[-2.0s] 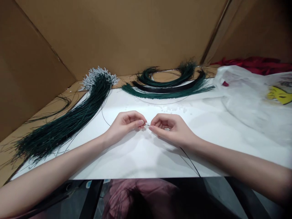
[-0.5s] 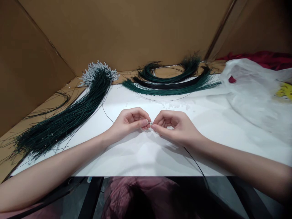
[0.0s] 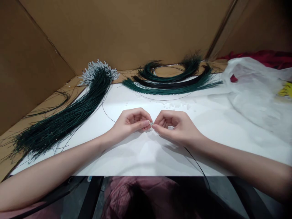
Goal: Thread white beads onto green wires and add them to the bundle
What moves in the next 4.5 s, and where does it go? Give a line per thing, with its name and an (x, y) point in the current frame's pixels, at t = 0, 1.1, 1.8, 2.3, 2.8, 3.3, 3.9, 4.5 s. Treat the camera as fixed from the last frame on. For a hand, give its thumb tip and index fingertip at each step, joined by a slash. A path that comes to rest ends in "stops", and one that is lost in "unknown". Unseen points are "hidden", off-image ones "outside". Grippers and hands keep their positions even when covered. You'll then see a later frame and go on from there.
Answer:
left hand: (152, 123)/(150, 122) (153, 123)/(151, 122) (153, 122)/(152, 123) (152, 121)/(151, 125) (152, 121)/(150, 125) (149, 116)/(149, 120) (140, 97)/(140, 98) (144, 100)/(142, 101)
right hand: (154, 128)/(157, 129) (154, 128)/(156, 129) (152, 127)/(156, 128) (150, 127)/(157, 122) (153, 115)/(156, 123) (152, 124)/(155, 126) stops

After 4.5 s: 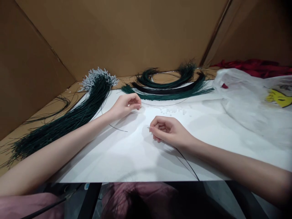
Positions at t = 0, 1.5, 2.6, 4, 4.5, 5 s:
small white bead: (141, 106) (146, 129) (147, 131) (148, 131) (149, 131) hidden
left hand: (142, 106)/(140, 107) (147, 131)/(144, 124) (148, 133)/(144, 126) (150, 132)/(149, 128) (149, 130)/(148, 127) (147, 122)/(145, 128)

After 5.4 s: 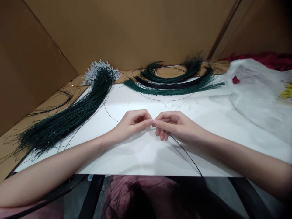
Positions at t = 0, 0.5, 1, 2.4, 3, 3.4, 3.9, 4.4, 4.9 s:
left hand: (154, 121)/(150, 126) (155, 123)/(151, 124) (153, 122)/(149, 124) (151, 113)/(148, 124) (152, 117)/(146, 132) (154, 119)/(147, 132) (153, 120)/(149, 134) (152, 117)/(146, 133) (151, 118)/(146, 131)
right hand: (151, 123)/(157, 130) (154, 123)/(157, 126) (154, 123)/(157, 127) (152, 126)/(156, 126) (152, 125)/(154, 127) (151, 127)/(156, 126) (151, 129)/(157, 120) (155, 119)/(157, 118) (155, 123)/(167, 138)

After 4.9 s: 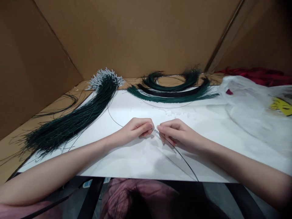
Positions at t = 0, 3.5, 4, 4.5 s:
thin green wire strands: (179, 153) (117, 105) hidden hidden
right hand: (156, 129)/(168, 143) (112, 73)/(116, 72) (135, 75)/(136, 78) (162, 92)/(160, 93)

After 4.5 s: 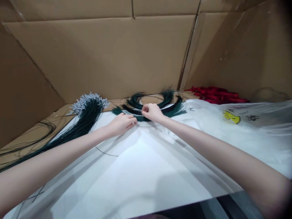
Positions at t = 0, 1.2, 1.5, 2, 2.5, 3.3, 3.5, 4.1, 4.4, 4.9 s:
thin green wire strands: hidden (143, 116) (142, 116) (143, 116) (140, 120) (150, 129) (153, 132) (151, 135) (152, 134) (145, 132)
left hand: (134, 124)/(135, 126) (139, 118)/(138, 120) (139, 116)/(138, 118) (137, 116)/(136, 118) (138, 120)/(136, 124) (144, 126)/(146, 138) (145, 130)/(149, 136) (146, 135)/(152, 134) (146, 138)/(146, 148) (137, 137)/(134, 152)
right hand: (144, 112)/(142, 113) (147, 116)/(148, 118) (146, 116)/(146, 117) (149, 114)/(149, 117) (142, 121)/(144, 124) (155, 131)/(161, 134) (159, 133)/(165, 135) (157, 135)/(164, 138) (159, 132)/(156, 124) (160, 108)/(149, 115)

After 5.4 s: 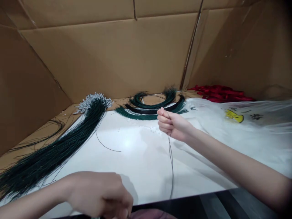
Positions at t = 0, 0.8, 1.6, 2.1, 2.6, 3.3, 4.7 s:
thin green wire strands: (170, 149) (161, 167) (161, 168) (163, 168) (165, 168) (176, 165) (180, 168)
left hand: outside (137, 130)/(134, 133) (145, 146)/(142, 149) (143, 145)/(141, 148) (143, 143)/(141, 148) (143, 143)/(142, 147) (143, 140)/(142, 142)
right hand: (159, 110)/(163, 115) (144, 140)/(147, 153) (145, 151)/(145, 160) (144, 151)/(145, 160) (143, 149)/(146, 155) (145, 147)/(149, 150) (146, 143)/(149, 148)

